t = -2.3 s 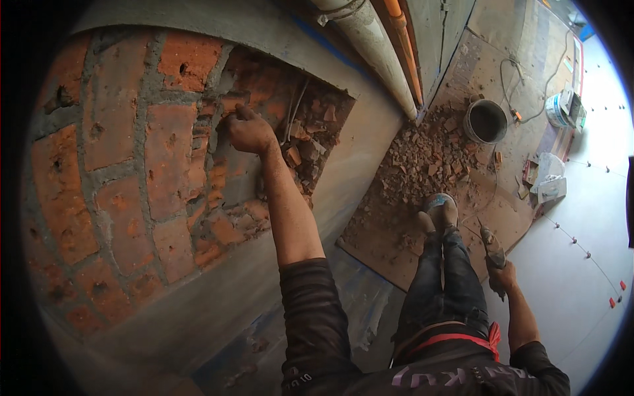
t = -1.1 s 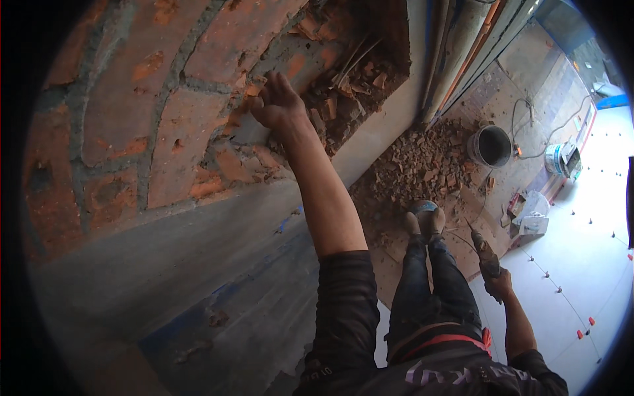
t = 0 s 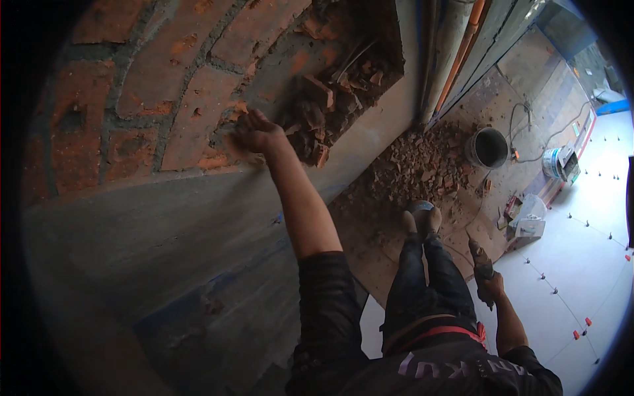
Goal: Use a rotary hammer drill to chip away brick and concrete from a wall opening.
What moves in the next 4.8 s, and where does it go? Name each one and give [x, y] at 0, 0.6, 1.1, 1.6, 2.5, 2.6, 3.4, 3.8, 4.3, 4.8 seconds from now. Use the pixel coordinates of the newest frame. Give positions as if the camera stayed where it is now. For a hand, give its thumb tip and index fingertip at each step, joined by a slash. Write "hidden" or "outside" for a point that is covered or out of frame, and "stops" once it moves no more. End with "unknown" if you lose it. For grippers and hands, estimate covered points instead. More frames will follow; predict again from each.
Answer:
rotary hammer drill: [482, 265] [486, 258] [478, 258] [480, 257] [481, 265] [483, 266] [479, 254] [483, 264] [479, 252] [481, 253]
bunch of broken brick pieces: [329, 107] [329, 107] [329, 107] [329, 107] [329, 107] [329, 107] [340, 98] [337, 108] [328, 110] [329, 110]
left hand: [231, 130]/[238, 115] [242, 105]/[258, 91] [238, 107]/[249, 113] [289, 126]/[293, 123] [309, 116]/[302, 125] [315, 120]/[308, 130] [343, 86]/[321, 76] [354, 98]/[333, 94] [290, 113]/[275, 123] [330, 125]/[314, 124]
right hand: [479, 275]/[484, 278] [483, 268]/[489, 270] [474, 270]/[481, 273] [477, 264]/[484, 268] [480, 272]/[482, 276] [477, 272]/[480, 276] [478, 269]/[483, 265] [481, 275]/[485, 272] [479, 267]/[483, 264] [484, 267]/[487, 261]

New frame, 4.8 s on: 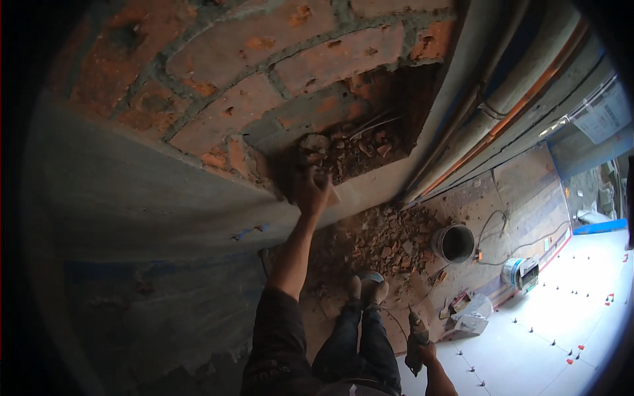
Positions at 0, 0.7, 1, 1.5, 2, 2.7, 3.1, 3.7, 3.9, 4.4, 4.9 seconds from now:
bunch of broken brick pieces: [332, 158] [330, 160] [337, 155] [351, 153] [370, 158] hidden hidden hidden hidden hidden hidden
left hand: [327, 173]/[313, 165] [338, 179]/[328, 167] [306, 157]/[290, 150] [317, 135]/[302, 137] [361, 161]/[346, 152] [402, 143]/[398, 130] [408, 129]/[403, 121] [400, 148]/[391, 133] [390, 142]/[379, 125] [383, 131]/[368, 128] [346, 140]/[330, 132]

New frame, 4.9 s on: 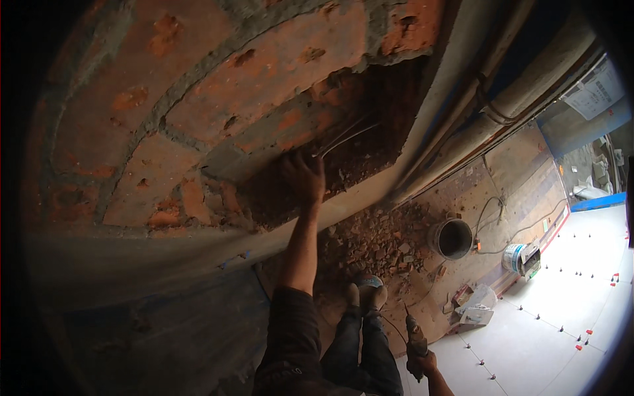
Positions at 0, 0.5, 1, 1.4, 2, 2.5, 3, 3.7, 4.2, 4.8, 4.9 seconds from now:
rotary hammer drill: [416, 342] [419, 333] [412, 340] [409, 351] [418, 339] [419, 350] [426, 340] [414, 343] [388, 340] [351, 326] [359, 326]
left hand: [321, 154]/[302, 146] [309, 178]/[288, 172] [382, 138]/[371, 120] [377, 151]/[364, 133] [409, 240]/[410, 226] [286, 347]/[273, 349] [148, 289]/[126, 285] unknown
right hand: [412, 356]/[418, 353] [417, 347]/[422, 349] [411, 355]/[414, 357] [405, 360]/[409, 361] [410, 359]/[416, 355] [410, 349]/[415, 344] [420, 355]/[428, 347] [409, 352]/[418, 349] [401, 378]/[403, 366] [382, 375]/[382, 355] [388, 376]/[391, 354]

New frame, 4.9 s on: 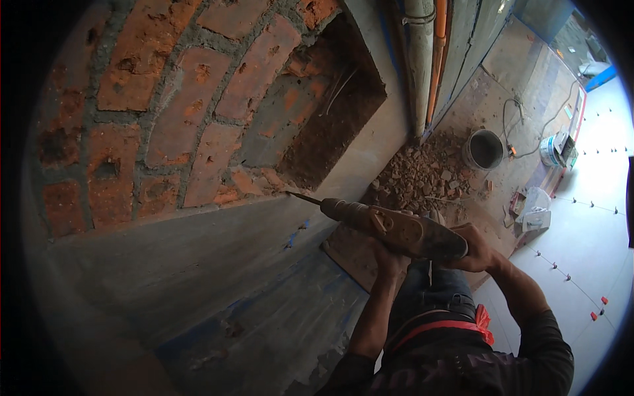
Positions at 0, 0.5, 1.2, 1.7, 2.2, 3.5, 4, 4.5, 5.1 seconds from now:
rotary hammer drill: [401, 231] [362, 225] [409, 231] [416, 160] [436, 132] [457, 150] [434, 75] [449, 131] [398, 124]
left hand: [361, 238]/[400, 211] [328, 230]/[361, 204] [373, 223]/[405, 212] [359, 138]/[408, 127] [376, 114]/[400, 102] [409, 125]/[435, 118] [353, 55]/[399, 30] [389, 103]/[419, 93] [357, 98]/[408, 94]
right hand: [443, 266]/[437, 245] [401, 260]/[397, 242] [433, 275]/[434, 262] [444, 224]/[446, 196] [468, 181]/[468, 163] [491, 203]/[489, 190] [468, 116]/[457, 93] [478, 181]/[476, 168] [431, 178]/[439, 161]

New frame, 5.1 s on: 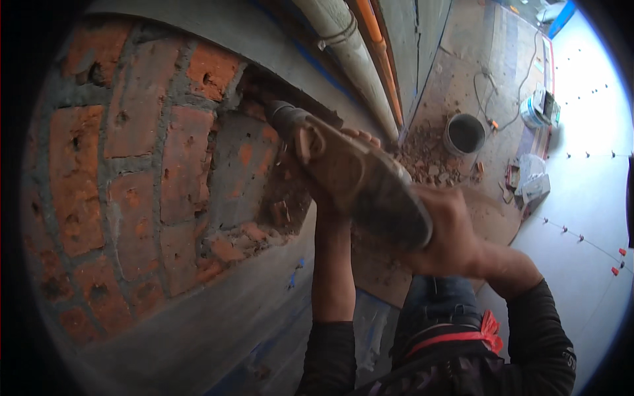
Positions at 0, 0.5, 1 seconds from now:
rotary hammer drill: [342, 173] [280, 233] [333, 208]
left hand: [296, 151]/[350, 129] [252, 225]/[283, 201] [298, 185]/[330, 179]
right hand: [389, 229]/[395, 208] [295, 299]/[294, 279] [352, 266]/[352, 243]

